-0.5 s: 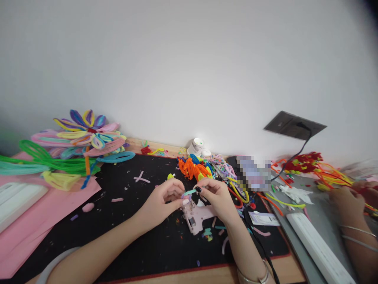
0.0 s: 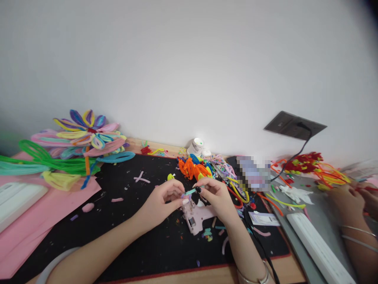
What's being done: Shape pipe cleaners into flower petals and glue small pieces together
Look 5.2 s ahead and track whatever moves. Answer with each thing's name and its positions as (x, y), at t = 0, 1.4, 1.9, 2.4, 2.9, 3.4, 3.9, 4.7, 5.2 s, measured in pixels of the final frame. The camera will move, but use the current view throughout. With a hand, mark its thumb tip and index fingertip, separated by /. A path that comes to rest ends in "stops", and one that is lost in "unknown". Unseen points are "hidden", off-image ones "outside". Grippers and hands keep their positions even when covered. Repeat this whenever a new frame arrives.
short mint pipe cleaner: (191, 192) (191, 192) (190, 192) (188, 190) (184, 187) (183, 185) (182, 184) (185, 187) (186, 188)
pink and purple pipe cleaner coil: (186, 198) (185, 198) (185, 197) (183, 195) (182, 191) (180, 188) (180, 187) (183, 191) (183, 192)
left hand: (190, 200)/(183, 196) (190, 200)/(183, 194) (189, 199)/(182, 195) (187, 195)/(180, 193) (184, 191)/(176, 190) (184, 189)/(174, 188) (183, 188)/(173, 189) (186, 192)/(180, 189) (184, 192)/(182, 190)
right hand: (196, 190)/(195, 188) (198, 185)/(196, 188) (195, 186)/(196, 187) (196, 187)/(193, 188) (194, 188)/(188, 190) (190, 193)/(182, 192) (187, 194)/(179, 190) (187, 193)/(185, 191) (189, 193)/(187, 192)

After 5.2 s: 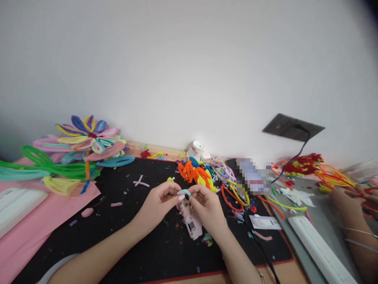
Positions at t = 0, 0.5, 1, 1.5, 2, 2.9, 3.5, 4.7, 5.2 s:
short mint pipe cleaner: (185, 192) (185, 193) (186, 192) (176, 173) (180, 179) (180, 180) (180, 178) (184, 181) (185, 189)
pink and purple pipe cleaner coil: (182, 196) (183, 198) (184, 197) (172, 180) (177, 185) (178, 187) (176, 184) (180, 188) (183, 193)
pink hot glue gun: (192, 220) (192, 220) (192, 220) (194, 218) (199, 209) (209, 189) (211, 191) (194, 214) (194, 214)
left hand: (183, 196)/(181, 194) (183, 198)/(185, 192) (186, 200)/(182, 192) (177, 180)/(168, 176) (181, 185)/(172, 180) (181, 188)/(174, 183) (180, 185)/(172, 180) (182, 188)/(175, 181) (186, 195)/(181, 188)
right hand: (188, 197)/(186, 196) (189, 197)/(186, 195) (196, 191)/(195, 184) (212, 225)/(195, 207) unknown

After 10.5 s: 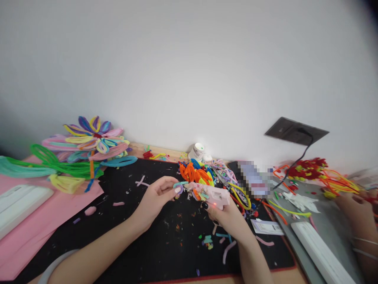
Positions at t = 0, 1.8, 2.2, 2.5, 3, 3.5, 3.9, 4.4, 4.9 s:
short mint pipe cleaner: (180, 184) (179, 182) (174, 175) (179, 182) (186, 194) stops
pink and purple pipe cleaner coil: (179, 189) (177, 188) (171, 181) (177, 187) (184, 200) stops
pink hot glue gun: (213, 196) hidden (201, 207) (192, 216) stops
left hand: (183, 188)/(179, 185) (182, 186)/(177, 183) (177, 180)/(171, 176) (182, 187)/(177, 183) (189, 201)/(184, 196) (187, 198)/(183, 193) stops

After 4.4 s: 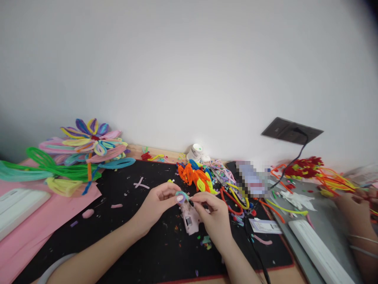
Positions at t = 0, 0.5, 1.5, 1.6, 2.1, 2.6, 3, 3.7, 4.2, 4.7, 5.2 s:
right hand: (193, 199)/(190, 204) (193, 198)/(191, 204) (192, 200)/(189, 204) (192, 200)/(189, 204) (193, 200)/(190, 203) (193, 202)/(191, 201) (191, 205)/(190, 195) (188, 202)/(186, 197) (188, 202)/(185, 196) stops

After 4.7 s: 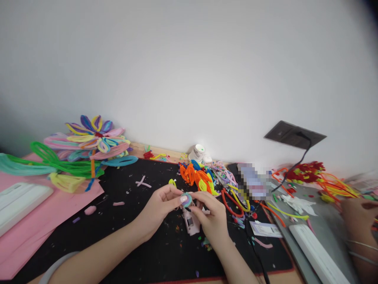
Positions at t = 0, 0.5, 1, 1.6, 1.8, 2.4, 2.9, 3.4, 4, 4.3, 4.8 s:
short mint pipe cleaner: (189, 196) (189, 195) (193, 196) (193, 197) (194, 196) (195, 197) (194, 196) (194, 197) (195, 199) stops
left hand: (189, 196)/(182, 197) (189, 196)/(182, 197) (190, 199)/(187, 197) (187, 196)/(187, 198) (188, 198)/(188, 197) (186, 206)/(191, 197) (185, 205)/(190, 197) (186, 205)/(189, 197) (188, 207)/(191, 200) stops

